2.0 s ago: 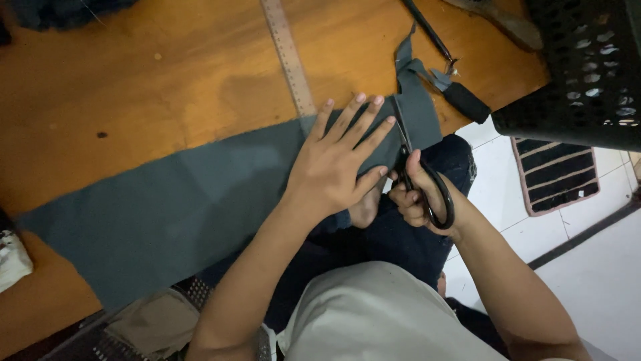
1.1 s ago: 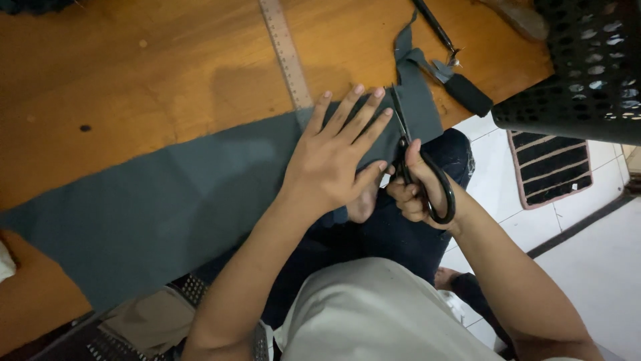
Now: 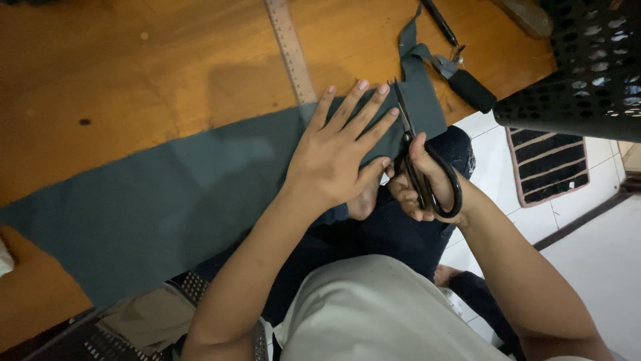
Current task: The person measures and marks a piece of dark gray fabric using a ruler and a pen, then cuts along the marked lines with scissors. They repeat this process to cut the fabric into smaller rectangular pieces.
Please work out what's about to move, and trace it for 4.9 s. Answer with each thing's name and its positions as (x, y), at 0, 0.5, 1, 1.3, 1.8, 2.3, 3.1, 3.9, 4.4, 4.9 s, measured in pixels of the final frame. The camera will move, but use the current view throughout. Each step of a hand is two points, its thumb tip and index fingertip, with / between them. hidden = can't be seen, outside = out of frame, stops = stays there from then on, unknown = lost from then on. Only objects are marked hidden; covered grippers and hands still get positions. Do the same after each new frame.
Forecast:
long dark gray fabric piece: (195, 193) (196, 192) (196, 193) (192, 202) (179, 181) (188, 169) (197, 210) (199, 158) (188, 159) (212, 183)
black-handled scissors: (418, 155) (416, 156) (415, 156) (413, 155) (451, 172) (434, 170) (471, 88) (420, 56) (434, 64) (434, 64)
clear plastic ruler: (290, 54) (290, 54) (290, 54) (270, 45) (219, 15) (248, 32) (298, 103) (296, 111) (339, 133) (391, 143)
small gray fabric scrap: (420, 88) (420, 88) (420, 88) (420, 88) (420, 88) (388, 134) outside stops
left hand: (391, 158)/(396, 111) (390, 160)/(397, 110) (390, 159)/(396, 110) (380, 157)/(376, 97) (346, 106)/(337, 44) (370, 129)/(361, 58) (359, 179)/(337, 134) (128, 209)/(31, 181) (287, 235)/(247, 180) (335, 208)/(350, 177)
right hand: (423, 134)/(388, 181) (421, 133)/(393, 178) (420, 136)/(393, 179) (421, 136)/(394, 182) (431, 169)/(460, 153) (441, 188)/(451, 175) (485, 125)/(518, 72) (443, 87)/(450, 68) (388, 252)/(363, 235) (442, 253)/(441, 246)

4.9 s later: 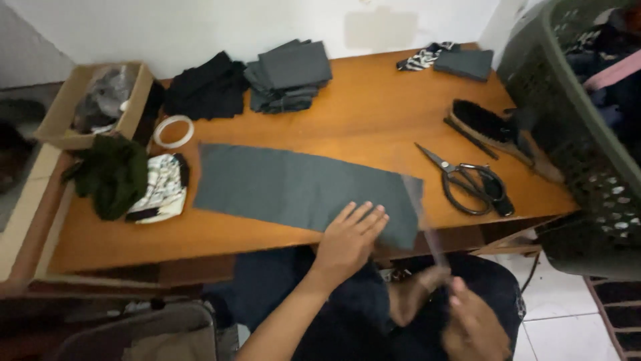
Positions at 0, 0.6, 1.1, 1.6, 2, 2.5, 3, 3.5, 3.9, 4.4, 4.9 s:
long dark gray fabric piece: (306, 191) (287, 226) (224, 245) (226, 258) (242, 226) (304, 168) (300, 170) (311, 176) (313, 180) (316, 175) (313, 173)
clear plastic ruler: (424, 216) (446, 246) (415, 262) (433, 218) (447, 186) (500, 222) (436, 305) (376, 286) (449, 200) (386, 219) (390, 212)
left hand: (372, 236)/(387, 217) (280, 270)/(304, 270) (188, 242)/(198, 235) (180, 284)/(190, 267) (161, 264)/(180, 238) (213, 169)/(204, 150) (324, 215)/(316, 169) (335, 229)/(326, 177) (335, 226)/(327, 179) (336, 221)/(330, 175) (388, 192)/(379, 168)
right hand: (458, 311)/(453, 295) (481, 335)/(480, 329) (465, 352)/(458, 337) (358, 289)/(337, 262) (337, 169)/(319, 166) (418, 183)/(398, 153) (498, 248)/(483, 250) (373, 340)/(362, 341) (413, 278)/(400, 263) (401, 260)/(391, 257) (406, 250)/(399, 245)

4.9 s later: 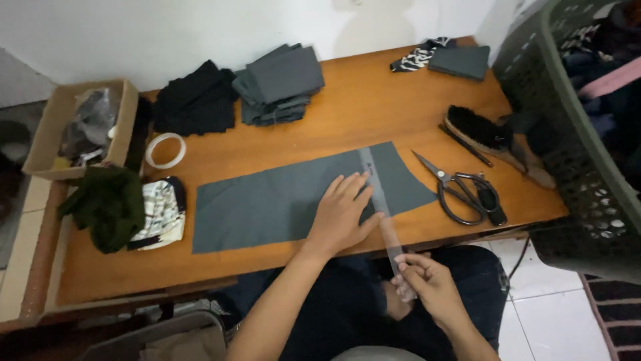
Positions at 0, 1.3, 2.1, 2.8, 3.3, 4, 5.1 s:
long dark gray fabric piece: (309, 197) (312, 194) (315, 193) (316, 196) (323, 192) (331, 191) (327, 194)
clear plastic ruler: (386, 221) (392, 212) (395, 210) (407, 207) (409, 207) (418, 204) (416, 205)
left hand: (383, 214)/(373, 187) (393, 200)/(383, 164) (396, 199)/(386, 162) (413, 197)/(398, 160) (420, 197)/(400, 159) stops
right hand: (402, 264)/(395, 257) (407, 258)/(400, 255) (414, 255)/(404, 251) (430, 251)/(423, 242) (432, 255)/(426, 245) (435, 251)/(429, 242) (437, 253)/(429, 244)

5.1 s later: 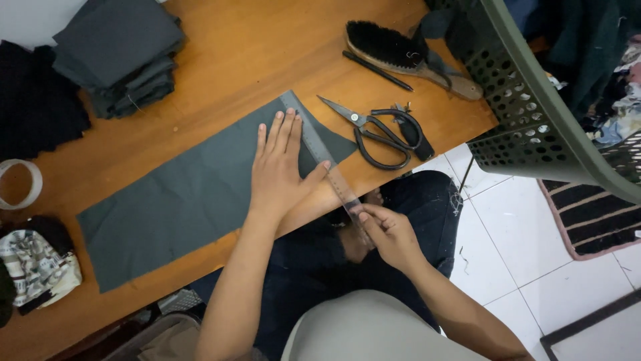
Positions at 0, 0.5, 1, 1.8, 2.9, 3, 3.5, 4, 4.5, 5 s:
long dark gray fabric piece: (215, 193) (213, 192) (214, 189) (210, 197) stops
black pen: (378, 71) (378, 71) (378, 71) (370, 67) (321, 88) (320, 88) (317, 94) (348, 139) (346, 120) (319, 96)
right hand: (363, 215)/(354, 206) (364, 215)/(353, 207) (364, 216)/(353, 206) (385, 72)/(398, 79) (301, 92)/(300, 88) (300, 93)/(300, 88) (300, 95)/(304, 92) (327, 142)/(330, 140) (325, 119)/(327, 115) (301, 98)/(308, 96)

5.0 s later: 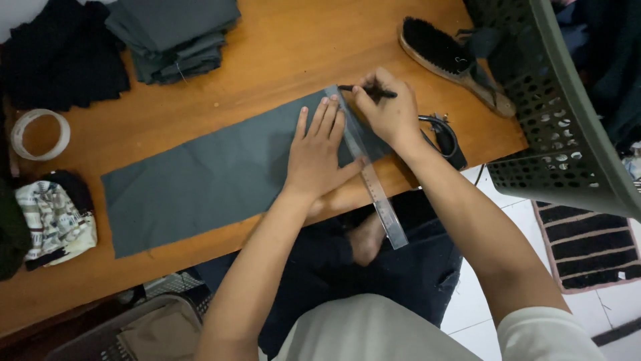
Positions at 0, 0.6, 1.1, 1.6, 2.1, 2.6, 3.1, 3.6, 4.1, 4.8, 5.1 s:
black-handled scissors: (433, 133) (433, 133) (433, 133) (433, 133) (433, 133) (433, 133) (433, 133) (433, 133) (433, 133) (433, 133) (420, 134)
clear plastic ruler: (366, 166) (365, 164) (364, 165) (365, 165) (365, 167) (364, 166) (366, 166) (366, 167) (364, 167) (340, 158) (333, 156)
black pen: (368, 91) (400, 145) (402, 143) (407, 161) (365, 81) (383, 124) (440, 165) (388, 130) (380, 120) (492, 92) (475, 122)
left hand: (365, 161)/(344, 111) (366, 160)/(344, 109) (366, 162)/(343, 111) (366, 160)/(342, 110) (366, 160)/(341, 107) (367, 161)/(342, 109) (367, 160)/(342, 109) (364, 162)/(342, 107) (365, 162)/(340, 107) (331, 147)/(331, 105) (313, 152)/(283, 117)
right hand: (353, 90)/(359, 89) (384, 146)/(392, 142) (384, 139)/(386, 137) (389, 157)/(390, 158) (358, 83)/(366, 88) (366, 118)/(371, 123) (417, 153)/(416, 152) (369, 128)/(374, 127) (363, 114)/(368, 117) (480, 134)/(456, 110) (414, 162)/(411, 147)

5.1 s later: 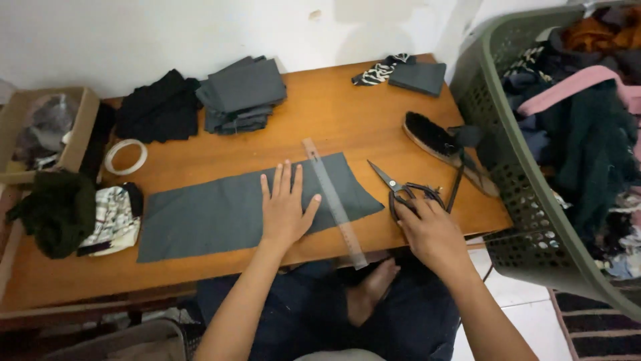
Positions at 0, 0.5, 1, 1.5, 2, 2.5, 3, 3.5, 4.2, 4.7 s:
long dark gray fabric piece: (255, 209) (255, 210) (254, 227) (258, 230) (267, 232) (269, 228) stops
black-handled scissors: (406, 196) (406, 199) (431, 274) (387, 329) (387, 312) (380, 292) stops
clear plastic ruler: (335, 204) (373, 194) (383, 189) stops
left hand: (318, 197)/(300, 168) (372, 205)/(381, 187) (351, 284)/(353, 239) (343, 289)/(341, 281) (363, 257)/(367, 267) (363, 256)/(350, 246) (368, 259)/(363, 258) (370, 265)/(367, 269) (374, 268)/(371, 274) (375, 269)/(372, 275)
right hand: (399, 217)/(397, 204) (412, 212)/(410, 190) (427, 311)/(433, 257) (414, 357)/(384, 317) (402, 343)/(373, 308) (399, 331)/(365, 301) (388, 331)/(366, 302) (390, 332)/(365, 307) (391, 327)/(366, 308) (385, 322)/(366, 310)

